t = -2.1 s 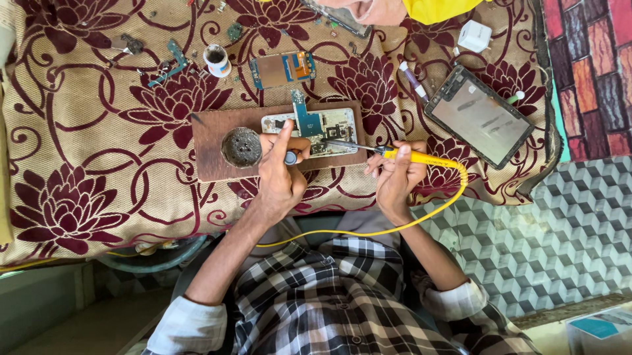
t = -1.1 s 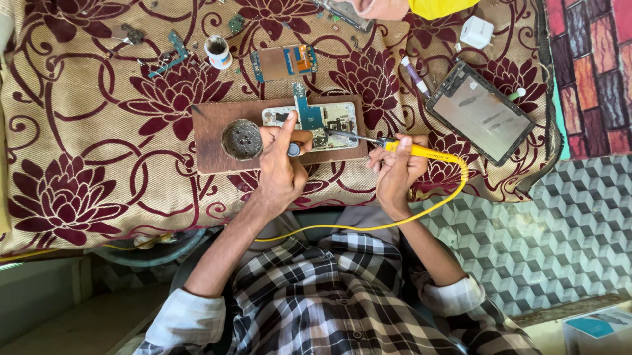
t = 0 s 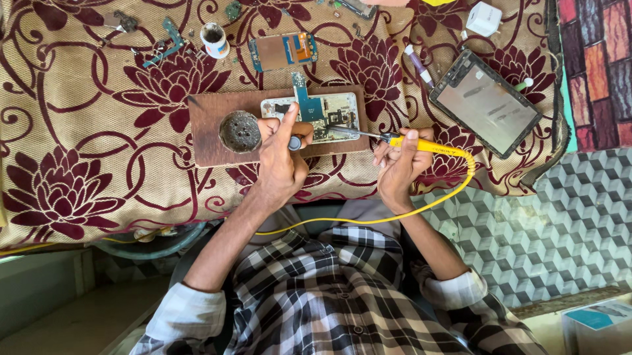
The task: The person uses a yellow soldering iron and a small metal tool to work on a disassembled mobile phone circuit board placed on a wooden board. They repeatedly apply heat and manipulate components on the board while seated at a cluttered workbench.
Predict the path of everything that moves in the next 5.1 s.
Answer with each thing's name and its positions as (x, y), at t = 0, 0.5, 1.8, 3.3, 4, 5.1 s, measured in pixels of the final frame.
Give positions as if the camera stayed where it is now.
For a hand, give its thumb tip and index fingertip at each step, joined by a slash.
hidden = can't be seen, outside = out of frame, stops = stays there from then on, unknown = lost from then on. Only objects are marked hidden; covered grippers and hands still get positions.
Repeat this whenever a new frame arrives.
yellow soldering iron: (401, 142) (403, 138) (400, 139) (384, 137) (380, 135) (388, 138)
small blue-capped screwdriver: (295, 143) (294, 140) (294, 139) (280, 131) stops
left hand: (289, 152)/(294, 104) (288, 151)/(293, 101) (288, 148)/(293, 102) (279, 147)/(273, 90) (282, 149)/(277, 94) (284, 149)/(281, 93)
right hand: (415, 133)/(404, 136) (417, 133)/(406, 131) (411, 133)/(399, 135) (389, 135)/(382, 129) (385, 129)/(378, 130) (398, 132)/(391, 134)

